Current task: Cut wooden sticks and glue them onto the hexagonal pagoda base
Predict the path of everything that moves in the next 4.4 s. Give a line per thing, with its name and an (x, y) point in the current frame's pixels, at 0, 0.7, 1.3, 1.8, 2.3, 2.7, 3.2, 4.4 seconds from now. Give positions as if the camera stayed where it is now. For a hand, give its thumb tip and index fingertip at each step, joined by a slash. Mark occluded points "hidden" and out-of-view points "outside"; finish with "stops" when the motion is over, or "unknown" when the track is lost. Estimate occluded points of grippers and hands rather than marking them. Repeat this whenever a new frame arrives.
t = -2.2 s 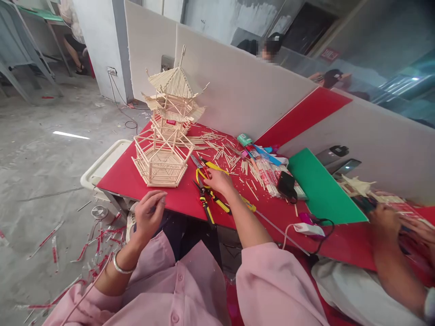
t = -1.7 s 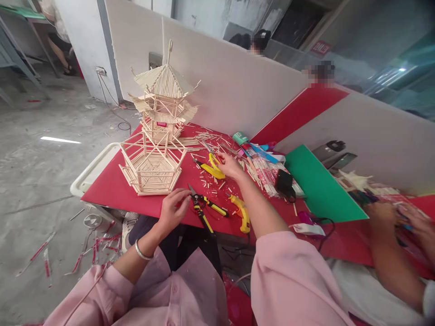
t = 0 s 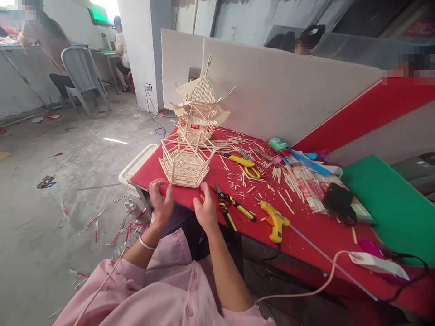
left hand: (168, 185)/(167, 184) (156, 167)/(158, 148) (156, 170)/(159, 150) (156, 173)/(163, 158) (156, 175)/(163, 164) (151, 179)/(156, 174) (172, 183)/(172, 179) (179, 189)/(183, 186)
right hand: (196, 198)/(202, 181) (198, 199)/(204, 181) (198, 199)/(205, 181) (197, 197)/(204, 180) (196, 198)/(201, 180) (198, 195)/(205, 177) (214, 199)/(220, 185) (233, 167)/(230, 175)

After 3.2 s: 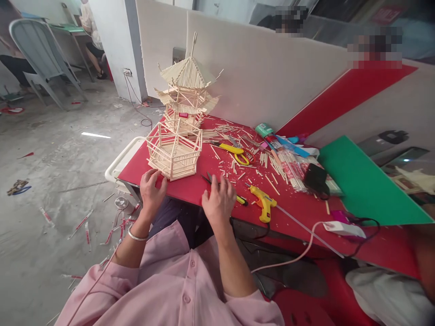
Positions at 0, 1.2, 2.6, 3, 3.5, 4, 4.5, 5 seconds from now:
left hand: (164, 178)/(163, 173) (171, 182)/(176, 179) (166, 182)/(171, 180) (166, 183)/(171, 181) stops
right hand: (207, 189)/(212, 175) (224, 155)/(221, 164) (220, 158)/(219, 156) stops

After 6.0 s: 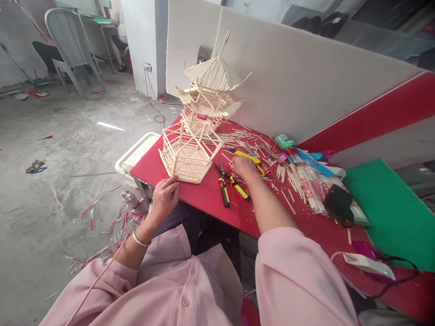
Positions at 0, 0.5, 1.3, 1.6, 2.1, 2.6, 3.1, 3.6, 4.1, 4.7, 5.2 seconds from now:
short wooden stick: (227, 158) (227, 158) (227, 158) (227, 158) (227, 158) (223, 185) (193, 196) (193, 189) (189, 185) (177, 178) (176, 180)
left hand: (177, 186)/(182, 186) (177, 186)/(182, 186) (177, 186)/(182, 186) (177, 186)/(182, 187) (177, 186)/(182, 187) (182, 186)/(185, 187) (195, 186)/(194, 194) (195, 185)/(196, 188) (190, 180)/(192, 188) (176, 175)/(177, 183) (178, 178)/(177, 186)
right hand: (234, 164)/(234, 163) (235, 164)/(234, 163) (234, 165)/(234, 163) (234, 165)/(234, 163) (234, 165)/(234, 163) (220, 195)/(221, 194) (195, 208)/(194, 201) (194, 207)/(188, 198) (191, 197)/(186, 187) (178, 189)/(172, 180) (173, 194)/(169, 187)

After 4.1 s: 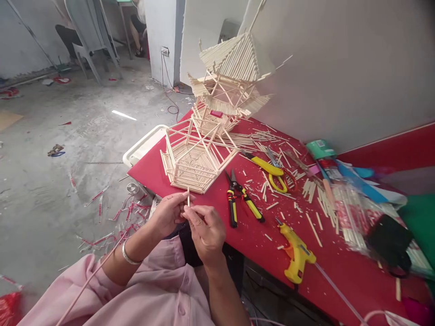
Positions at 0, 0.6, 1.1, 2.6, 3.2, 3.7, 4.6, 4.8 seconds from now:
short wooden stick: (188, 199) (175, 189) (173, 192) hidden hidden hidden hidden hidden
long wooden stick: hidden hidden hidden hidden (235, 190) (238, 188) (209, 244) (200, 238)
left hand: (190, 192)/(192, 200) (176, 183)/(176, 192) (177, 188)/(176, 196) (231, 196)/(229, 207) (229, 200)/(233, 196) (225, 199)/(231, 202) (209, 207)/(211, 215) (199, 199)/(197, 212)
right hand: (189, 213)/(183, 204) (175, 202)/(168, 193) (168, 207)/(164, 200) (257, 138)/(258, 137) (263, 171)/(257, 170) (239, 177)/(239, 174) (205, 218)/(204, 213) (198, 215)/(192, 207)

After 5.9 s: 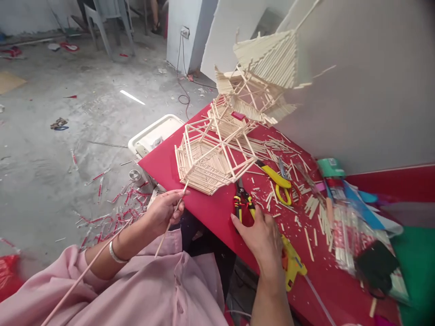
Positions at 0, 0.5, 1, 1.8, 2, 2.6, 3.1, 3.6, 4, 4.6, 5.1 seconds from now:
black and yellow snips: (243, 199) (288, 225) (232, 222) (226, 217) stops
long wooden stick: (172, 219) (168, 217) (170, 215) (221, 227) (228, 235) (245, 210) (246, 195) (247, 192) (251, 194) (253, 188) (252, 188)
left hand: (185, 193)/(188, 193) (184, 190)/(188, 192) (184, 187)/(188, 189) (204, 200)/(199, 209) (212, 202)/(206, 209) (207, 191)/(208, 192) (208, 192)/(209, 197) (209, 190)/(210, 197) (208, 192)/(211, 196) stops
right hand: (236, 214)/(257, 204) (300, 251)/(258, 212) (224, 241)/(225, 218) (221, 234)/(235, 210) (217, 223)/(218, 212) (228, 200)/(229, 198) (228, 190)/(230, 189) (226, 187)/(230, 189) (221, 189)/(226, 192) (217, 190)/(222, 193) (217, 190)/(223, 194)

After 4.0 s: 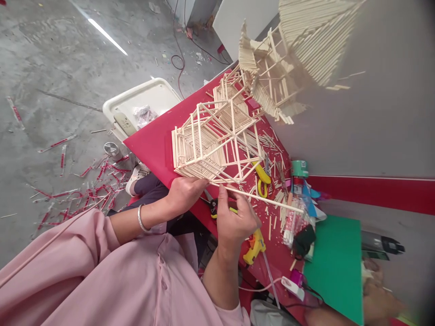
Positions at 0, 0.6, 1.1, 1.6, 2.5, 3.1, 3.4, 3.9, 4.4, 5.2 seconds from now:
black and yellow snips: (214, 207) (214, 207) (214, 207) (214, 207) (214, 207) (212, 209) (220, 218) (231, 222) (228, 221) (224, 227)
long wooden stick: (256, 197) (262, 193) (264, 194) (264, 193) (267, 209) (275, 194) (281, 188) (284, 194) (288, 209) (283, 219)
left hand: (204, 184)/(205, 188) (201, 185)/(206, 189) (202, 186)/(206, 190) (202, 185)/(207, 190) (221, 207)/(224, 211) (238, 207)/(232, 209) (239, 204)/(233, 206) (249, 213)/(233, 209) (242, 214)/(232, 221) (240, 218)/(229, 228)
right hand: (223, 187)/(225, 188) (217, 186)/(218, 187) (216, 185)/(218, 188) (216, 185)/(218, 189) (217, 216)/(224, 206) (209, 227)/(225, 202) (222, 240)/(228, 216) (228, 247)/(237, 219) (225, 245)/(236, 217) (219, 249)/(226, 224)

